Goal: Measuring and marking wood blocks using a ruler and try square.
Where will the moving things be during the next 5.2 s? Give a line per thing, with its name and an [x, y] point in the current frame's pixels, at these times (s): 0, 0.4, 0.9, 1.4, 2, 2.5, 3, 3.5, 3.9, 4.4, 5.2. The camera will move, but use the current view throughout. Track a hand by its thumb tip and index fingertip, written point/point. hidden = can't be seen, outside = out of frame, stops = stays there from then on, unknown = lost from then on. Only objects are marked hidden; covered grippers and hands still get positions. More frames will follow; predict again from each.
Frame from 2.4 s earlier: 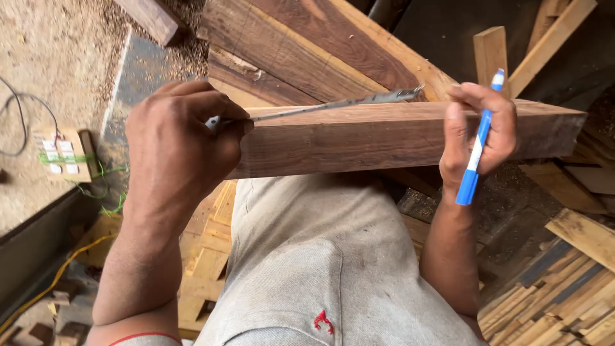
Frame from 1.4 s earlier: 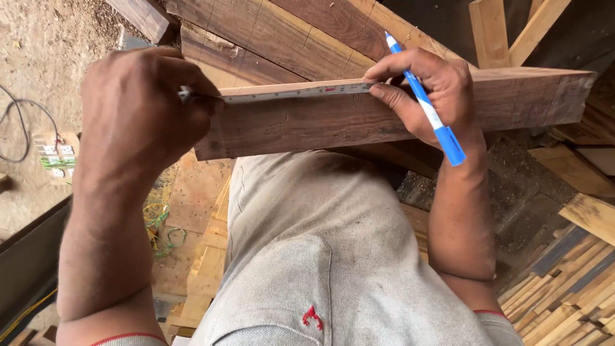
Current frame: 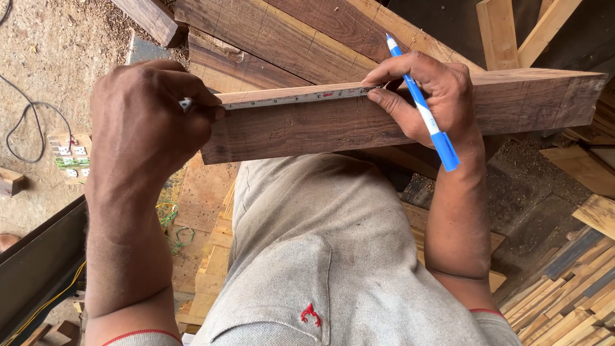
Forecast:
tape measure: [286, 99] [285, 100] [287, 100] [289, 101] [294, 106] [288, 110] [291, 108] [293, 99] [290, 91] [286, 86] [292, 82]
blue and white pen: [423, 104] [424, 102] [426, 104] [427, 107] [435, 113] [426, 121] [422, 117] [421, 110] [425, 104] [418, 95] [393, 150]
left hand: [202, 99]/[216, 98] [203, 107]/[214, 102] [204, 93]/[215, 100] [205, 99]/[215, 101] [198, 96]/[215, 111] [216, 110]/[218, 114] [221, 120]/[221, 110] [211, 105]/[226, 98] [216, 98]/[221, 94] [211, 95]/[220, 84] [212, 95]/[221, 88]
right hand: [368, 90]/[376, 79] [367, 91]/[379, 74] [371, 92]/[380, 75] [372, 96]/[384, 80] [380, 98]/[391, 86] [377, 106]/[386, 92] [375, 108]/[388, 93] [375, 98]/[382, 82] [373, 90]/[386, 74] [369, 87]/[383, 70] [355, 124]/[341, 119]

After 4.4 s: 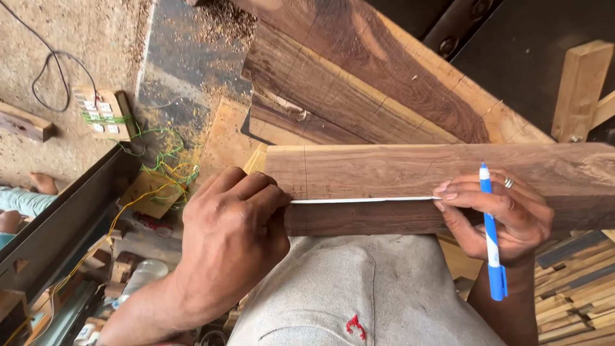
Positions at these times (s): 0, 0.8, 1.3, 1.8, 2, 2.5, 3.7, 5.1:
dark brown wood block: [437, 187] [437, 187] [437, 187] [437, 187] [437, 187] [437, 187] [437, 187] [432, 212]
tape measure: [351, 200] [361, 209] [356, 208] [358, 208] [358, 210] [361, 214] [290, 177] [284, 140]
blue and white pen: [491, 233] [460, 300] [420, 275] [419, 273] [417, 275] [421, 278] [574, 327] [475, 281]
left hand: [274, 210]/[285, 203] [278, 216]/[287, 211] [282, 218]/[283, 216] [280, 217]/[287, 211] [283, 216]/[286, 213] [279, 223]/[286, 220] [240, 224]/[235, 225] [236, 203]/[231, 196]
right hand: [434, 196]/[455, 193] [420, 255]/[405, 244] [373, 228]/[382, 222] [368, 227]/[378, 221] [370, 229]/[379, 223] [368, 232]/[378, 227] [504, 320]/[591, 268] [417, 261]/[486, 247]

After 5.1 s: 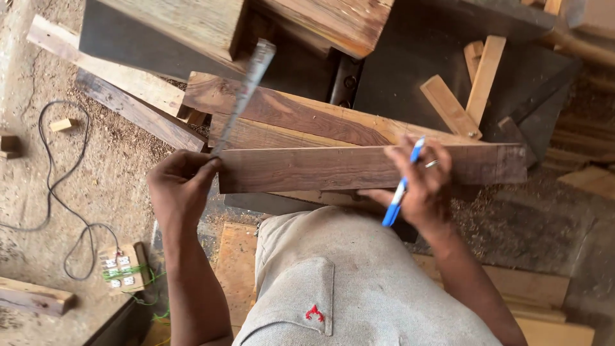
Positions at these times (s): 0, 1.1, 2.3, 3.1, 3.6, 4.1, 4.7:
dark brown wood block: [373, 168] [372, 154] [347, 155] [192, 244] stops
tape measure: [237, 111] [125, 137] [215, 130] [235, 128] [251, 126] [229, 117] [229, 117]
blue and white pen: [404, 183] [346, 102] [396, 181] [490, 118] [580, 110] [403, 224] [375, 210]
wooden hinged try square (bevel gauge): [471, 104] [471, 104] [471, 104] [464, 106] [509, 95] [323, 190] [298, 213]
left hand: [216, 161]/[212, 157] [163, 166]/[158, 169] [218, 160]/[214, 160] [295, 103]/[305, 71] [270, 127]/[265, 100] [350, 262]/[328, 214] [299, 248]/[297, 228]
right hand: [361, 188]/[390, 148] [313, 127]/[358, 59] [366, 178]/[389, 163] [473, 117]/[487, 117] [533, 105]/[560, 104] [359, 200]/[383, 208] [339, 209]/[352, 204]

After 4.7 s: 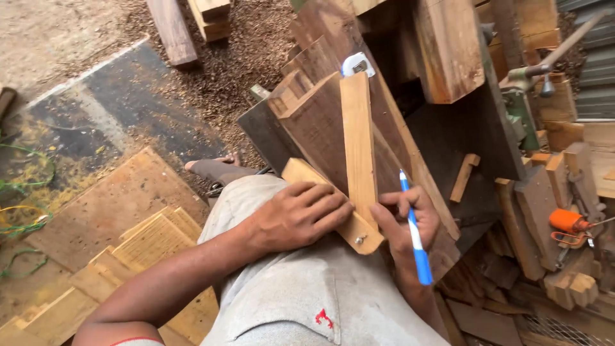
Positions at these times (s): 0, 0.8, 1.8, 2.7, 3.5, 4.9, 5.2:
blue and white pen: [414, 229] [533, 193] [476, 154] [476, 171] [479, 167] [485, 160] [485, 165]
wooden hinged try square (bevel gauge): [354, 187] [449, 129] [392, 115] [392, 115] [394, 104] stops
left hand: [331, 217]/[348, 200] [486, 261]/[519, 231] [450, 138]/[434, 130] [458, 139]/[432, 135] [463, 135]/[435, 130] [470, 128]/[434, 130] [467, 131]/[437, 119]
right hand: [374, 206]/[396, 211] [556, 166]/[554, 154] [450, 153]/[441, 136] [438, 162]/[444, 159] [442, 153]/[448, 151] [447, 149]/[453, 143] [446, 155]/[456, 153]

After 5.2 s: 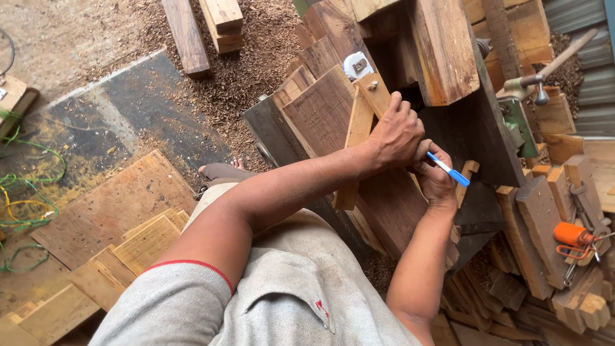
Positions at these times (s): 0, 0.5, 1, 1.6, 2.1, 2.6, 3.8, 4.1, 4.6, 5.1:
tape measure: [357, 66] [357, 66] [357, 66] [357, 66] [357, 66] [357, 66] [357, 66] [357, 66] [357, 66] [342, 66]
blue and white pen: [447, 169] [451, 160] [450, 165] [448, 168] [444, 172] [442, 174] [428, 178] [431, 178] [434, 177] [471, 218]
wooden hinged try square (bevel gauge): [367, 117] [361, 111] [364, 120] [363, 124] [362, 128] [364, 131] [373, 118] [369, 108] [393, 122] [516, 120]
left hand: [429, 140]/[403, 131] [431, 132]/[403, 128] [433, 139]/[405, 134] [433, 142]/[401, 140] [429, 146]/[399, 142] [428, 148]/[397, 144] [420, 152]/[398, 141] [418, 152]/[400, 141] [356, 51]/[359, 39] [331, 82]/[346, 56]
right hand: [413, 161]/[422, 160] [416, 156]/[422, 150] [414, 166]/[421, 157] [415, 168]/[415, 152] [409, 171]/[415, 161] [406, 175]/[413, 165] [399, 181]/[404, 169] [398, 173]/[402, 151] [406, 168]/[414, 151] [481, 178]/[475, 168]

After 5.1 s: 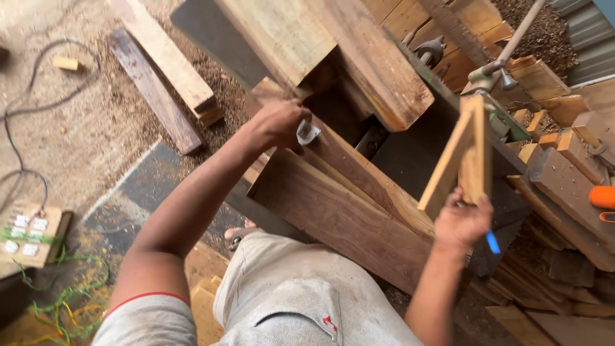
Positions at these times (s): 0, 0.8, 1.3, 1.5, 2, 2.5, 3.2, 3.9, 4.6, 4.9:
dark brown wood block: [346, 221] [346, 221] [346, 221] [362, 208] [362, 186] [376, 163] [337, 249] [315, 231] [316, 226] [304, 211]
tape measure: [307, 133] [309, 29] hidden hidden hidden hidden hidden hidden hidden hidden
blue and white pen: [491, 240] [492, 231] [511, 260] [478, 291] [464, 282] [483, 257] [444, 334] [397, 324] [399, 315] [398, 303]
wooden hinged try square (bevel gauge): [465, 149] [469, 165] [447, 158] [447, 158] [447, 158] [447, 158] [447, 158] [447, 158] [447, 158] hidden
left hand: [299, 151]/[306, 124] [276, 61]/[278, 41] [270, 159]/[270, 134] [282, 176]/[279, 135] [274, 121]/[276, 96] [305, 83]/[315, 68] [246, 180]/[250, 159] [237, 171]/[236, 145] [226, 163]/[234, 154] [233, 156]/[241, 134]
right hand: [485, 194]/[479, 182] [476, 206]/[476, 207] [494, 234]/[494, 232] [472, 270]/[470, 255] [472, 267]/[473, 251] [472, 237]/[476, 229] [436, 311]/[444, 307] [406, 293]/[398, 284] [402, 283]/[401, 275] [399, 277]/[400, 271]

